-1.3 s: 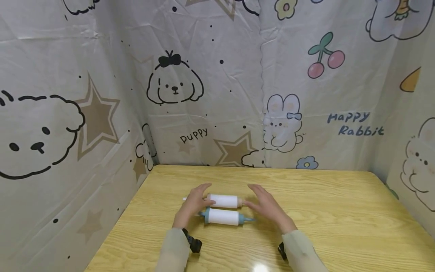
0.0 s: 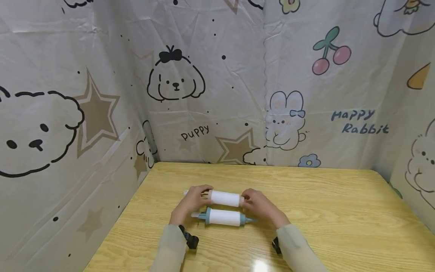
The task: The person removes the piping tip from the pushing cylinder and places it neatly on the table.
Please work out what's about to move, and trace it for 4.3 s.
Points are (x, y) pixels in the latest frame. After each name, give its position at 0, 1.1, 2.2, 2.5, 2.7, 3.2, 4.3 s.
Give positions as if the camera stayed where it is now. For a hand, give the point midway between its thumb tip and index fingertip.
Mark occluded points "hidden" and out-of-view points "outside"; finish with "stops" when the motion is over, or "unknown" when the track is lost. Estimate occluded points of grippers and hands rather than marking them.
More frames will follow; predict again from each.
pink and white piping cylinder: (224, 198) (240, 198) (270, 205) (270, 205) (267, 204) (267, 204) (264, 203)
pink screw ring: (242, 201) (259, 200) (289, 207) (289, 207) (287, 205) (286, 206) (283, 205)
pink piping tip: hidden (267, 202) (299, 208) (299, 208) hidden hidden (292, 206)
left hand: (214, 193) (227, 194) (254, 200) (253, 201) (252, 200) (252, 200) (248, 199)
right hand: (240, 200) (256, 199) (286, 205) (285, 204) (285, 200) (283, 204) (279, 203)

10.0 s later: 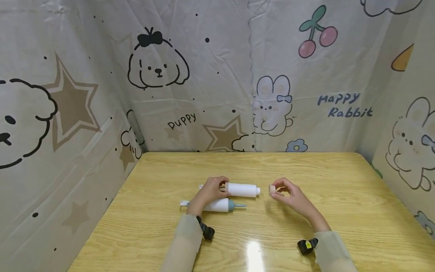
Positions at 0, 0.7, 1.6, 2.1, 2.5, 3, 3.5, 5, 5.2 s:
pink screw ring: (272, 190) (272, 190) (259, 191) (256, 191) (253, 190) (255, 192) (256, 195) (262, 189) (268, 187)
pink piping tip: (280, 190) (280, 190) (267, 192) (263, 192) (261, 193) (260, 196) hidden (247, 187) (248, 187)
left hand: (230, 186) (232, 178) (253, 190) (254, 191) (251, 189) (251, 192) (252, 194) (245, 187) (245, 187)
right hand: (269, 189) (269, 188) (257, 191) (259, 189) (263, 194) (260, 195) (259, 196) (260, 186) (266, 186)

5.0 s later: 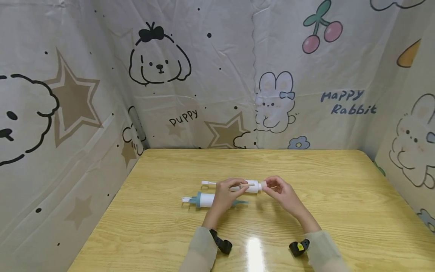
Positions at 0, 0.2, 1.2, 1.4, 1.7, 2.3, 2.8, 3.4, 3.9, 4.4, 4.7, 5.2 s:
pink screw ring: (264, 186) (270, 185) (292, 186) (295, 186) (300, 187) (308, 187) (311, 188) (306, 189) (308, 194) stops
pink piping tip: (249, 184) (250, 184) (259, 184) (262, 184) (267, 184) (273, 184) (276, 184) (275, 185) (276, 186) (283, 190) (287, 191) (287, 194)
left hand: (247, 184) (247, 184) (258, 182) (261, 183) (265, 183) (271, 183) (274, 183) (274, 183) (274, 184) (283, 188) (287, 190) (287, 193)
right hand: (262, 184) (268, 183) (289, 184) (292, 184) (296, 185) (305, 186) (307, 187) (303, 188) (303, 193) stops

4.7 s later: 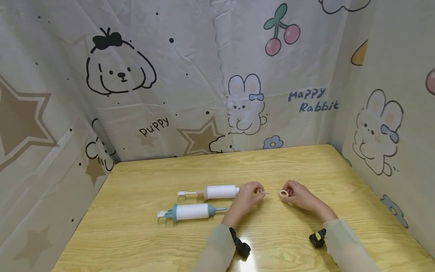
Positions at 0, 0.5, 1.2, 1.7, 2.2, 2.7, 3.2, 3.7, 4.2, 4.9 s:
blue and white piping cylinder: (192, 212) (192, 212) (192, 212) (192, 212) (192, 212) (192, 212) (192, 212) (191, 211) (192, 213) (201, 210)
left hand: (263, 191) (264, 193) (262, 194) (263, 193) (254, 186) (226, 192) (195, 200) (176, 207) (177, 212) (184, 210)
right hand: (279, 193) (279, 193) (279, 193) (279, 191) (276, 183) (244, 192) (220, 203) (212, 208) (210, 210) (219, 206)

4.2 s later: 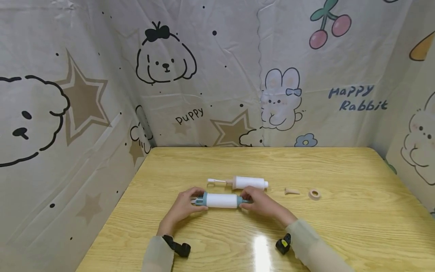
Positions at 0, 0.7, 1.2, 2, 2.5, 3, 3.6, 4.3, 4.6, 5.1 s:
blue and white piping cylinder: (222, 201) (231, 198) (250, 203) (260, 204) (260, 204) (259, 203) stops
left hand: (207, 198) (215, 196) (232, 200) (241, 201) (241, 201) (240, 200) stops
right hand: (239, 200) (249, 197) (268, 202) (279, 202) (281, 204) (277, 204) (274, 202) (279, 202) (277, 202) (275, 202)

